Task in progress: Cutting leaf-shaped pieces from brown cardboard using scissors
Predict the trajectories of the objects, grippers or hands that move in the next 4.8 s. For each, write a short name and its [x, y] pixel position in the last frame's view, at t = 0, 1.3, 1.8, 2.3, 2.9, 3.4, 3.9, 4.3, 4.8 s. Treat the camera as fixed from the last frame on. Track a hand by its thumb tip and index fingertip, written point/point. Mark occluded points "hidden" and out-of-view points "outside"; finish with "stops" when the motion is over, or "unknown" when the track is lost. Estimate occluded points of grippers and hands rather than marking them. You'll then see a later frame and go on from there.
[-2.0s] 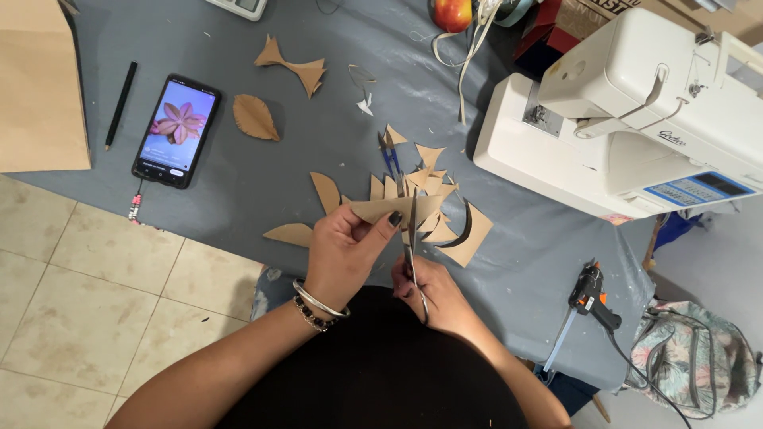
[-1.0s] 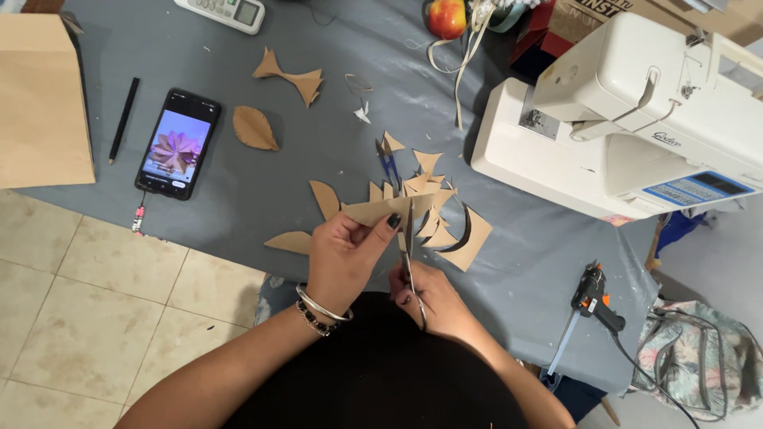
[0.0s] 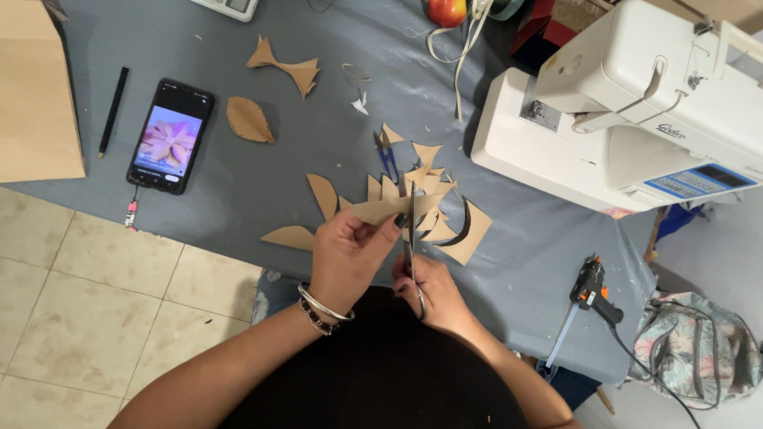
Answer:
left hand: [393, 223]/[391, 213] [397, 216]/[395, 207] [409, 217]/[403, 211] [396, 214]/[397, 202] [395, 220]/[386, 229] [405, 214]/[399, 224] [405, 213]/[401, 225] [403, 213]/[406, 215] [406, 221]/[404, 225]
right hand: [399, 276]/[396, 280] [403, 269]/[399, 280] [411, 269]/[403, 282] [404, 280]/[386, 273] [417, 278]/[399, 283] [410, 269]/[402, 275] [414, 266]/[403, 272] [407, 265]/[404, 275] [408, 274]/[404, 277]

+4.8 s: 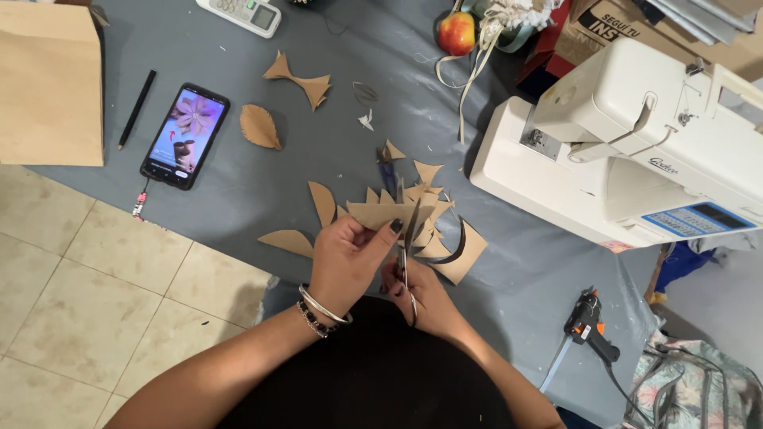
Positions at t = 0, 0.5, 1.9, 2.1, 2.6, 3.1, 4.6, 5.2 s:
left hand: [392, 228]/[390, 232] [387, 226]/[387, 234] [387, 229]/[373, 254] [388, 231]/[375, 252] [384, 233]/[381, 238] [379, 236]/[380, 231] [383, 239]/[384, 234] [388, 238]/[386, 234]
right hand: [389, 281]/[388, 286] [393, 282]/[388, 290] [387, 296]/[383, 297] [386, 293]/[383, 296] [386, 285]/[384, 291] [387, 286]/[384, 291] [387, 286]/[387, 296] [387, 298]/[387, 299]

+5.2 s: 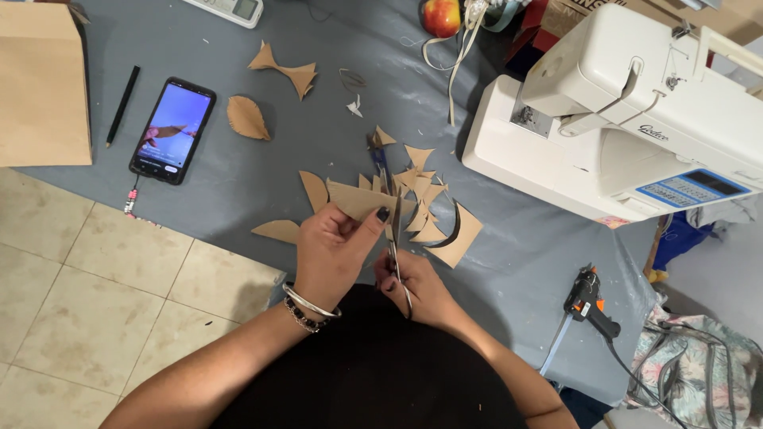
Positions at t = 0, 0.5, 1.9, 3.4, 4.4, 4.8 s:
left hand: [378, 218]/[376, 215] [372, 219]/[373, 216] [372, 220]/[371, 215] [373, 214]/[373, 221] [374, 215]/[371, 230] [373, 207]/[362, 232]

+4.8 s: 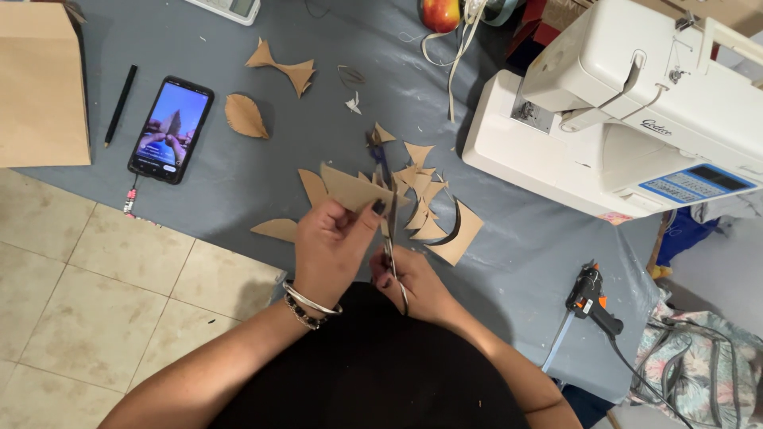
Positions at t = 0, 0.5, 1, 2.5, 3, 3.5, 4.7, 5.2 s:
left hand: [371, 205]/[361, 231] [370, 213]/[368, 227] [373, 218]/[369, 228] [368, 216]/[361, 225] [367, 220]/[367, 224] [374, 211]/[374, 210] [364, 216]/[366, 222] [369, 208]/[370, 212]

